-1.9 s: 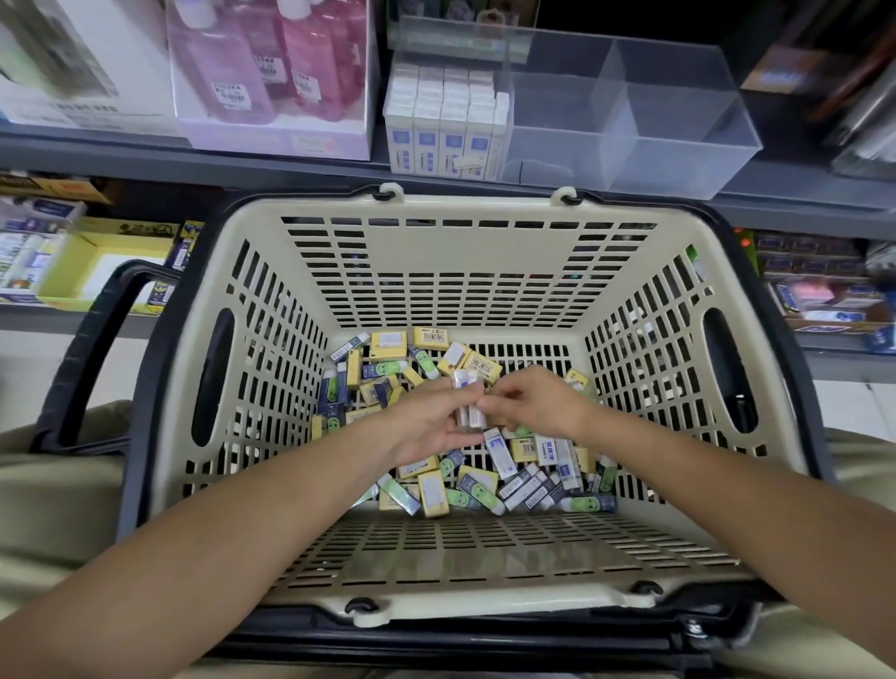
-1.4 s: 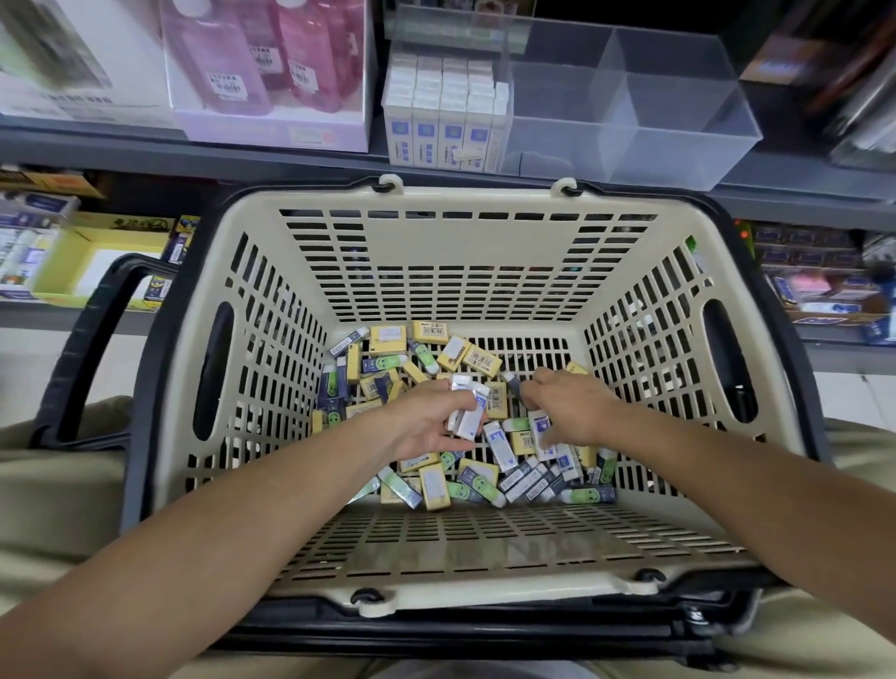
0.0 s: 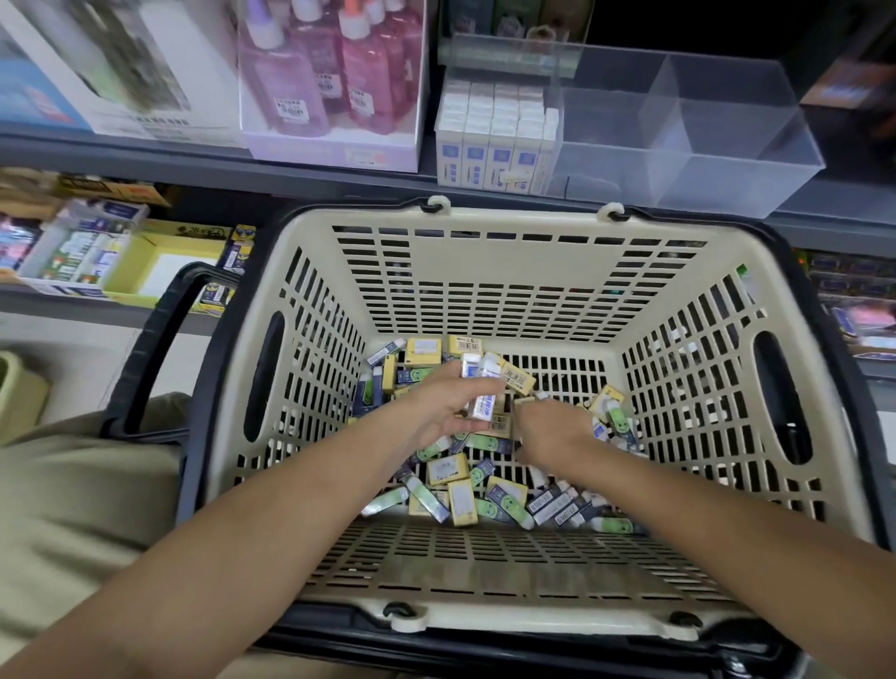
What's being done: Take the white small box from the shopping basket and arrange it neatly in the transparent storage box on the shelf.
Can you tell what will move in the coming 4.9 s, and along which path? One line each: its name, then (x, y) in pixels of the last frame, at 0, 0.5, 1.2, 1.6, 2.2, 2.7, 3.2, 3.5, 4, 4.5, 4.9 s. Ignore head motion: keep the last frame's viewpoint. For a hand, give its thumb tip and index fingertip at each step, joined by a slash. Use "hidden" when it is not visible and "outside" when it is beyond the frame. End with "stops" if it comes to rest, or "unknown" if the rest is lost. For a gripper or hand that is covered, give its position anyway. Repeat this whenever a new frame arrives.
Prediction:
white small box: hidden (528, 318) (572, 64) (556, 96) hidden hidden hidden hidden hidden hidden hidden
white small box: (486, 389) (475, 303) (474, 157) (471, 151) (480, 142) (502, 3) (478, 46) (458, 87) hidden hidden hidden
white small box: hidden hidden hidden hidden hidden (422, 114) (391, 112) (394, 116) (445, 81) (478, 43) (462, 82)
white small box: (470, 370) (454, 279) (441, 128) (437, 122) (450, 108) (394, 80) (359, 82) (365, 83) (407, 59) (385, 77) (409, 82)
left hand: (509, 383)/(496, 373) (498, 294)/(495, 283) (497, 132)/(490, 126) (487, 125)/(480, 119) (497, 102)/(490, 97) (422, 101)/(425, 88) (390, 104)/(396, 89) (387, 116)/(402, 97) (446, 77)/(440, 52) (401, 80)/(398, 70) (410, 101)/(421, 72)
right hand: (519, 443)/(529, 436) (536, 316)/(524, 288) (570, 70)/(582, 65) (547, 96)/(560, 102) (465, 68)/(488, 93) outside (474, 23)/(475, 27) (455, 69)/(452, 85) (427, 40)/(442, 65) (478, 17)/(476, 18) (466, 58)/(469, 90)

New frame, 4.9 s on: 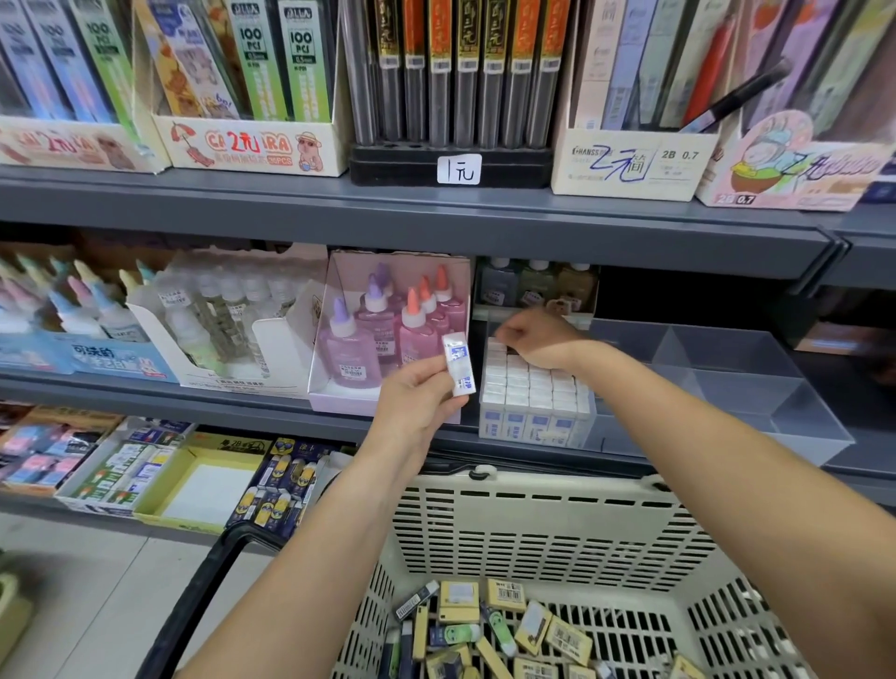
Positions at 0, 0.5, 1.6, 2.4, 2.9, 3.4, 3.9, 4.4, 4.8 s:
white small box: (458, 364) (494, 328) hidden hidden hidden hidden hidden hidden hidden
white small box: hidden hidden hidden hidden hidden hidden outside (516, 649) (487, 638)
left hand: (457, 377)/(468, 358) (493, 358)/(470, 332) (545, 496)/(544, 491) outside outside outside outside outside/(523, 647) (516, 643)/(513, 660)
right hand: (500, 330)/(502, 349) (502, 301)/(500, 298) (601, 433)/(592, 446) (710, 598)/(707, 625) (708, 596)/(702, 614) (708, 594)/(706, 614) outside outside outside/(514, 668)

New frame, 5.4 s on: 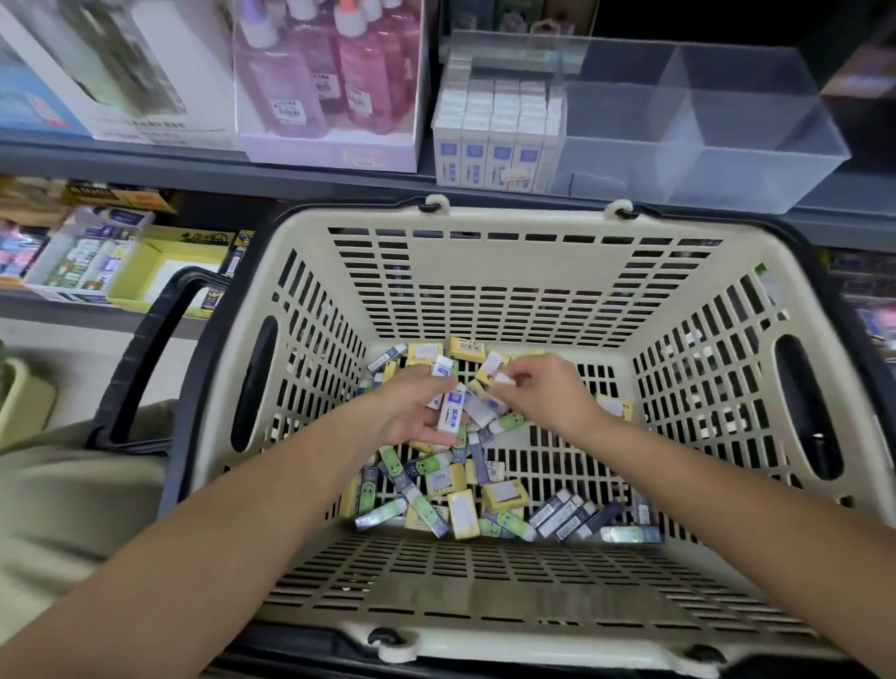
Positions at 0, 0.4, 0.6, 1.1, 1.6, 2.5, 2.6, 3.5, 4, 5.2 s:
white small box: (477, 410) (477, 410) (470, 402) (468, 400) (434, 358) (338, 320) (340, 324) (393, 350) (474, 318) (501, 210)
white small box: (441, 372) (437, 364) (428, 358) (459, 356) (420, 323) (325, 269) (326, 269) (389, 292) (466, 268) (451, 197)
white small box: (451, 410) (450, 398) (433, 394) (447, 400) (408, 369) (307, 334) (306, 337) (357, 360) (430, 335) (425, 277)
left hand: (459, 383)/(456, 382) (460, 383)/(450, 377) (442, 379)/(442, 377) (491, 377)/(481, 374) (443, 322)/(442, 347) (352, 275)/(351, 292) (352, 278)/(350, 294) (415, 303)/(412, 317) (486, 299)/(485, 289) (478, 215)/(483, 215)
right hand: (492, 387)/(495, 387) (482, 384)/(481, 387) (466, 421)/(485, 414) (519, 412)/(521, 418) (600, 404)/(568, 357) (473, 443)/(453, 412) (450, 501)/(413, 469) (556, 417)/(540, 403) (490, 291)/(483, 274) (529, 192)/(523, 186)

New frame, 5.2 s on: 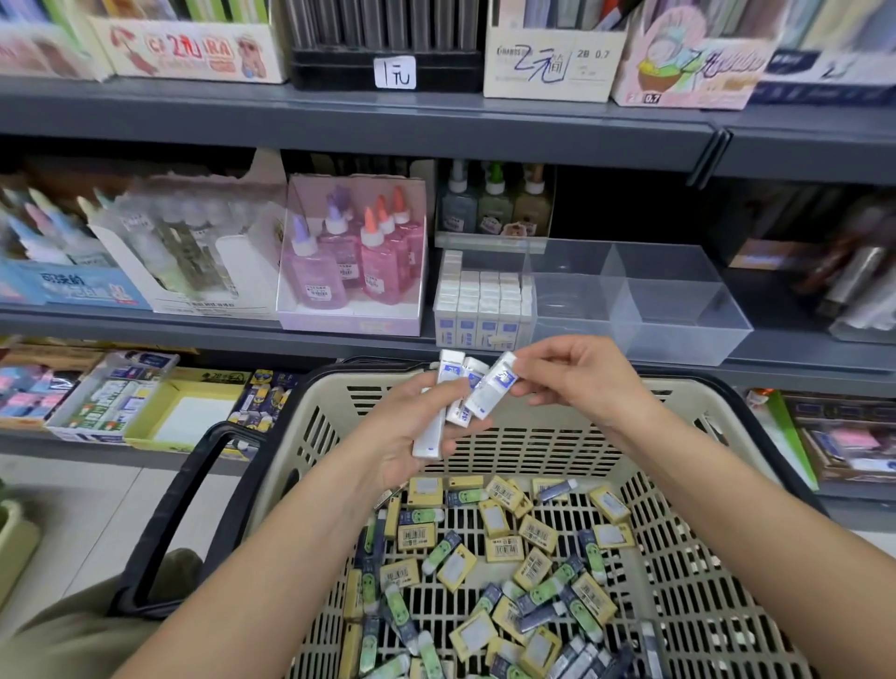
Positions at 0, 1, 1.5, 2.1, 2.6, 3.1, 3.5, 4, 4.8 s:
white small box: (491, 385) (499, 252) (454, 254) hidden hidden hidden hidden hidden hidden
white small box: (468, 391) (430, 311) (412, 304) (435, 293) (461, 224) (454, 244) hidden hidden hidden
white small box: (451, 368) (412, 290) (392, 287) (418, 276) (398, 281) (409, 281) (417, 284) (441, 286) (453, 220)
white small box: (430, 430) (404, 351) (391, 344) (409, 337) (397, 334) (400, 334) (401, 334) (396, 325) (405, 317)
left hand: (473, 383)/(477, 380) (426, 306)/(432, 305) (407, 300)/(413, 299) (428, 290)/(437, 283) (414, 286)/(419, 286) (406, 289)/(420, 289) (405, 287)/(422, 288) (422, 298)/(420, 285) (406, 288)/(412, 276)
right hand: (512, 367)/(507, 363) (526, 243)/(518, 234) (463, 239)/(454, 245) (437, 258)/(440, 271) (467, 200)/(469, 209) (465, 228)/(461, 229) (420, 255)/(416, 258) (444, 257)/(443, 254) (459, 203)/(456, 200)

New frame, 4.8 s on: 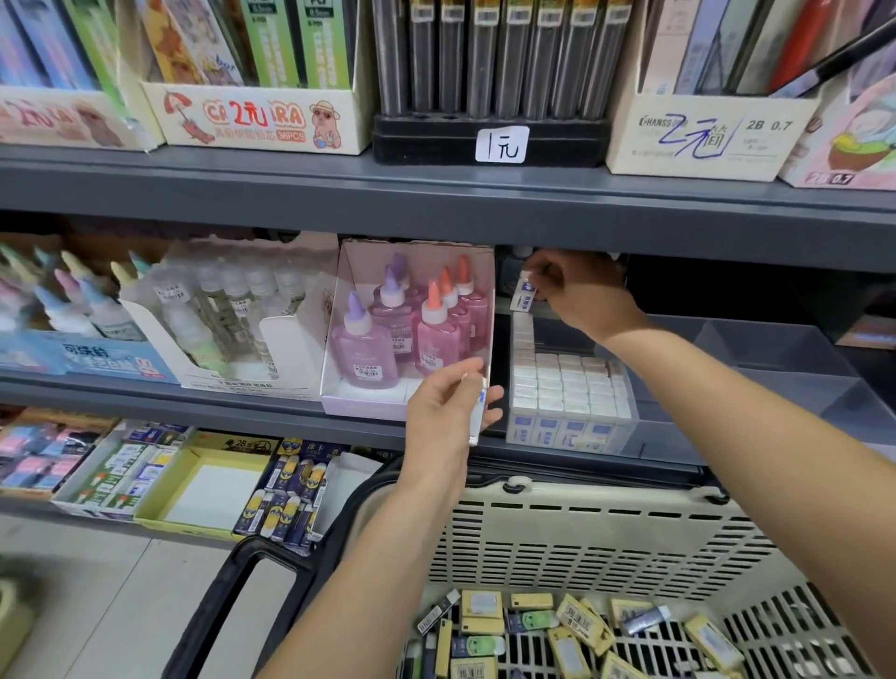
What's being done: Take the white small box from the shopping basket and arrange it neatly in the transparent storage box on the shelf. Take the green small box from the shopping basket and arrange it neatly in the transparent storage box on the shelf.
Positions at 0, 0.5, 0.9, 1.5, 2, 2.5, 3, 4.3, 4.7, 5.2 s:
white small box: (476, 412) (473, 403) (480, 403) (484, 389) (505, 358) (556, 323) (544, 346) hidden hidden hidden
left hand: (477, 376)/(485, 364) (469, 385)/(483, 360) (477, 385)/(486, 357) (482, 391)/(482, 355) (490, 375)/(493, 362) (526, 406)/(508, 367) (518, 406)/(513, 372) outside outside outside
right hand: (533, 273)/(528, 269) (545, 284)/(537, 281) (537, 302)/(529, 300) (503, 337)/(502, 344) (517, 334)/(506, 330) (556, 310)/(542, 305) (545, 323)/(530, 333) outside outside outside

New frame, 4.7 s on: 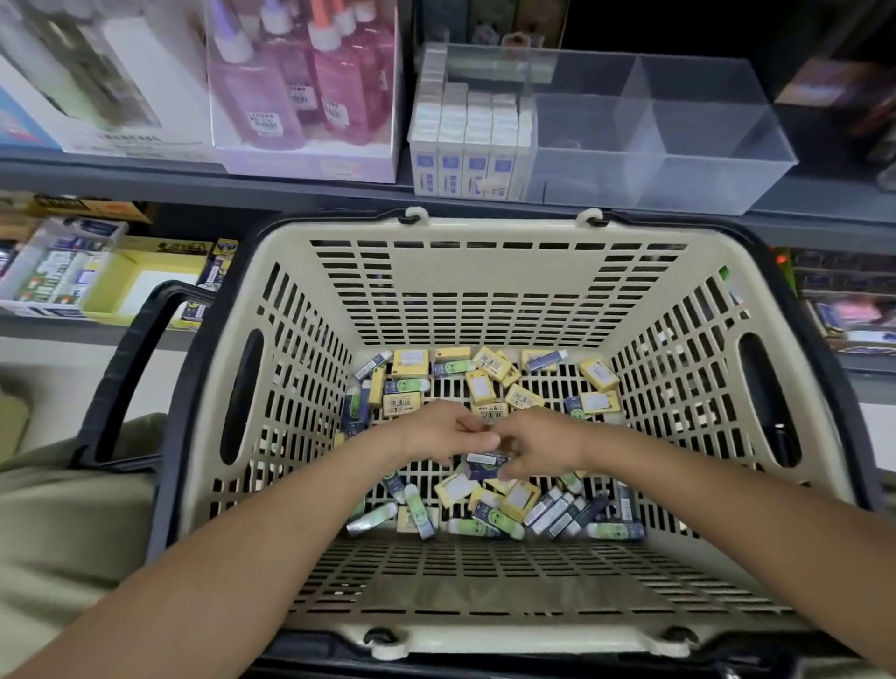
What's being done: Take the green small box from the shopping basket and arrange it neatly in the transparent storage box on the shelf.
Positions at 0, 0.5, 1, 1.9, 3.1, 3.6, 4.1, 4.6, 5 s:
bunch of green small boxes: (484, 458) (448, 424) (441, 402) (440, 409) (433, 396) (430, 406) (435, 405) (449, 419) (427, 429)
left hand: (500, 437)/(490, 443) (468, 409)/(472, 413) (459, 383)/(462, 387) (445, 374)/(466, 404) (441, 341)/(466, 385) (460, 390)/(446, 380) (461, 407)/(454, 394) (461, 356)/(477, 403) (462, 432)/(455, 420)
right hand: (492, 473)/(494, 455) (513, 461)/(500, 445) (525, 457)/(498, 437) (478, 433)/(480, 429) (441, 408)/(453, 407) (487, 501)/(499, 495) (475, 410)/(487, 410) (464, 385)/(453, 373) (463, 447)/(462, 443)

